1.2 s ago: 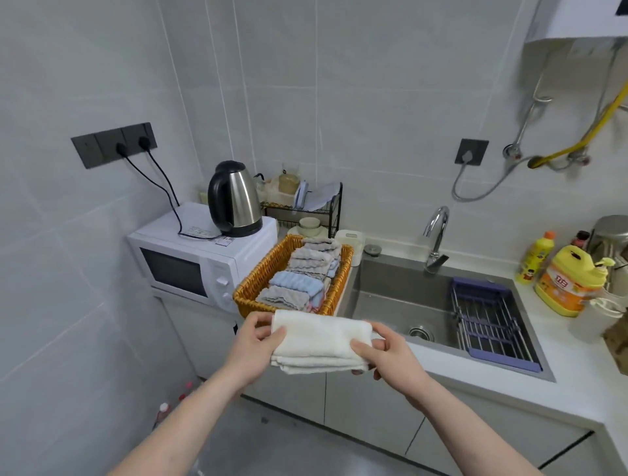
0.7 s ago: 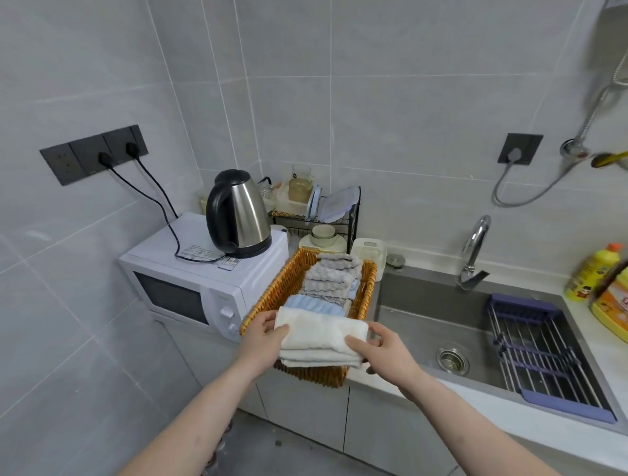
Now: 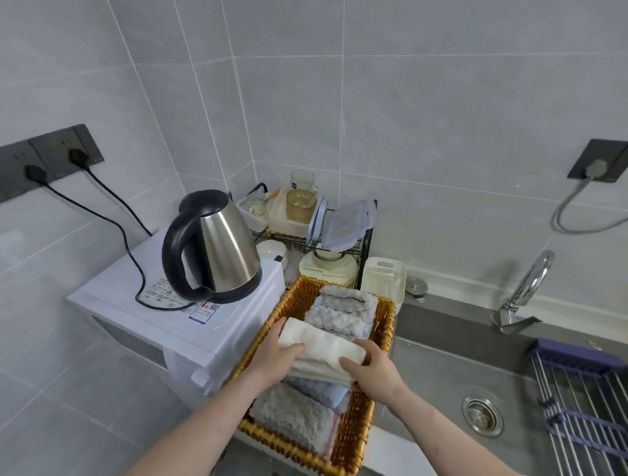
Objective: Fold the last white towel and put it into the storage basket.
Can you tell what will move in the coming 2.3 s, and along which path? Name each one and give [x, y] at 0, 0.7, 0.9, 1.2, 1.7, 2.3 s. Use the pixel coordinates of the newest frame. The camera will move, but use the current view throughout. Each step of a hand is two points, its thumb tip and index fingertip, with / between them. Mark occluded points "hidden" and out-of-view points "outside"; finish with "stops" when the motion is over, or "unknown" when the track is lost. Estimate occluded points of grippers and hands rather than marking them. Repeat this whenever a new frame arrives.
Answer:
left hand: [306, 344]/[290, 317] [313, 369]/[318, 339] [312, 373]/[317, 340] [313, 373]/[318, 341] [302, 388]/[310, 351] [294, 375]/[303, 340]
right hand: [341, 359]/[353, 343] [324, 376]/[339, 347] [320, 375]/[338, 347] [320, 376]/[337, 347] [301, 391]/[327, 357] [305, 378]/[323, 349]

